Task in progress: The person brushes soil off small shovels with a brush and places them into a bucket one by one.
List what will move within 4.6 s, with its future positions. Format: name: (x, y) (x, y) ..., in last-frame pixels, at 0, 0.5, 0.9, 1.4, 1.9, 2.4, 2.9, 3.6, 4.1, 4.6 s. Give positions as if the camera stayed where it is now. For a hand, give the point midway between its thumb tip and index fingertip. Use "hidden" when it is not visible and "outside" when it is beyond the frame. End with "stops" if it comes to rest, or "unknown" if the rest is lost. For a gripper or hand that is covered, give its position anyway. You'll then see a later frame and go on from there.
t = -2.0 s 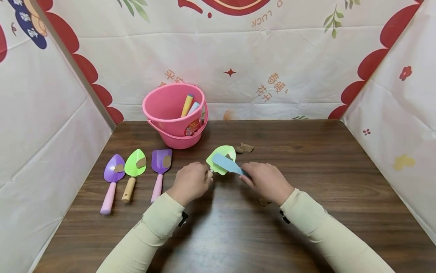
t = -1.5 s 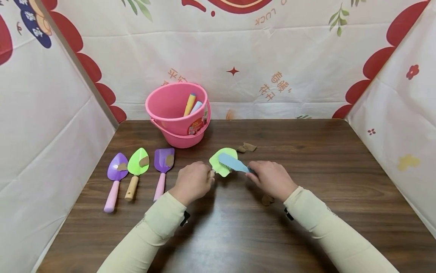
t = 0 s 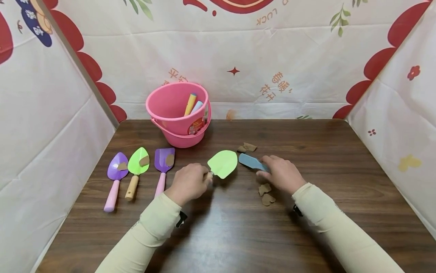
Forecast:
light green shovel with wooden handle: (219, 166) (217, 165) (220, 165) (222, 164) (220, 164) (215, 161) (213, 159) (210, 155) (210, 158) (212, 160)
light blue brush: (256, 164) (253, 158) (241, 161) (242, 185) (235, 206) (229, 203) (230, 206) (238, 177) (237, 151) (232, 158)
left hand: (215, 180) (214, 179) (218, 178) (220, 178) (219, 177) (213, 175) (212, 172) (206, 167) (206, 171) (206, 172)
right hand: (266, 168) (268, 166) (254, 168) (251, 176) (248, 200) (246, 208) (249, 211) (257, 181) (248, 158) (246, 165)

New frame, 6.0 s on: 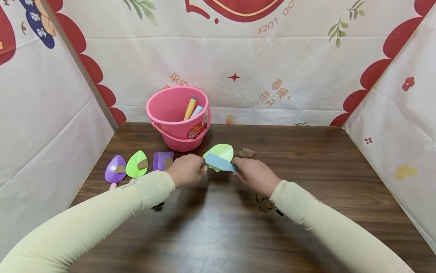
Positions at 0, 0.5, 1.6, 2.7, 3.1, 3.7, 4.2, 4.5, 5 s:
light green shovel with wooden handle: (214, 158) (212, 159) (209, 156) (205, 161) (210, 162) (217, 162) (217, 161) (216, 161) (214, 158)
light blue brush: (225, 165) (239, 149) (252, 145) (247, 150) (233, 160) (229, 161) (235, 158) (236, 156) (251, 151)
brown soil piece: hidden hidden hidden (212, 161) (216, 161) hidden hidden hidden (225, 155)
right hand: (241, 171) (252, 157) (265, 153) (261, 157) (248, 166) (246, 170) (251, 167) (253, 167) (264, 162)

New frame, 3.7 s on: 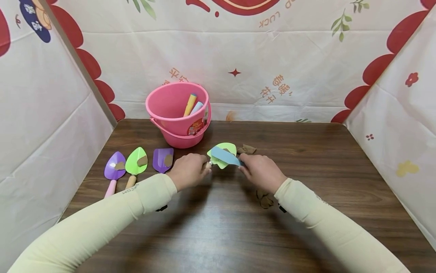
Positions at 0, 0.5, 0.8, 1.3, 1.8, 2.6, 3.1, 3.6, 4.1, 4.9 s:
light blue brush: (230, 159) (236, 156) (237, 154) (252, 149) (228, 161) (241, 153) (254, 150) (228, 161) (248, 150) (243, 154)
brown soil piece: hidden hidden hidden (225, 152) (229, 152) (232, 147) (233, 143) stops
right hand: (247, 167) (252, 165) (254, 164) (265, 159) (245, 168) (256, 164) (267, 160) (244, 169) (261, 161) (257, 164)

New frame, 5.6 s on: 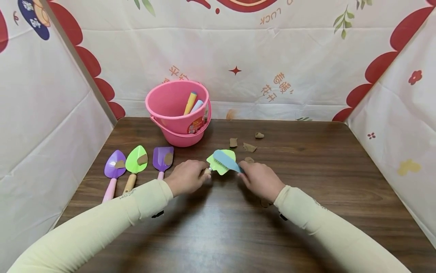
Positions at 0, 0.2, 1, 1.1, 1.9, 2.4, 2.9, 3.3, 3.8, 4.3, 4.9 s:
light green shovel with wooden handle: (218, 164) (218, 163) (169, 92) (164, 93) hidden hidden (200, 102) stops
light blue brush: (232, 165) (242, 155) (272, 148) (274, 149) (282, 149) (278, 150) (277, 151) (276, 150) (270, 152) stops
purple square shovel with pink handle: (162, 168) (162, 168) (162, 168) (162, 168) (162, 168) (162, 168) (162, 168) (162, 168) (164, 168) (165, 170) (188, 159)
left hand: (215, 176) (214, 176) (168, 102) (162, 95) (186, 112) (197, 110) (194, 97) (179, 146) (173, 186) (164, 185) (177, 171)
right hand: (247, 173) (256, 166) (285, 160) (288, 161) (295, 162) (290, 163) (290, 164) (288, 163) (284, 165) (286, 165) (283, 164)

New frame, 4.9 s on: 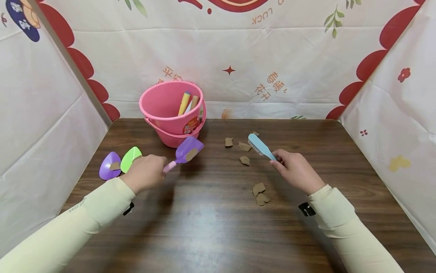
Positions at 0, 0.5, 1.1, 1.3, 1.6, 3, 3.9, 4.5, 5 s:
light blue brush: (264, 149) (246, 147) (238, 152) (239, 152) (244, 148) (239, 151) (257, 140) (235, 154) (247, 145)
purple square shovel with pink handle: (180, 159) (204, 146) (221, 150) (221, 150) (216, 151) (213, 152) stops
left hand: (172, 172) (198, 158) (215, 160) (215, 160) (213, 160) (210, 162) stops
right hand: (278, 162) (259, 159) (254, 163) (255, 162) (261, 158) (255, 160) (270, 149) (250, 162) (261, 153)

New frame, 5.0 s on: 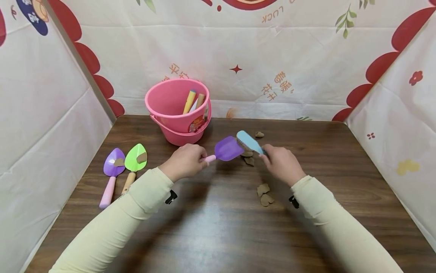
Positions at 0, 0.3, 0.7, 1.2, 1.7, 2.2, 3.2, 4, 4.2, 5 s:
light blue brush: (253, 145) (236, 156) (251, 146) (241, 154) (259, 143) (257, 144) (258, 143) (256, 143) (252, 145) (242, 151)
purple square shovel with pink handle: (219, 154) (222, 155) (220, 155) (222, 155) (219, 150) (214, 146) (215, 154) stops
right hand: (267, 154) (254, 164) (266, 157) (256, 162) (275, 155) (273, 156) (274, 154) (271, 154) (267, 155) (259, 162)

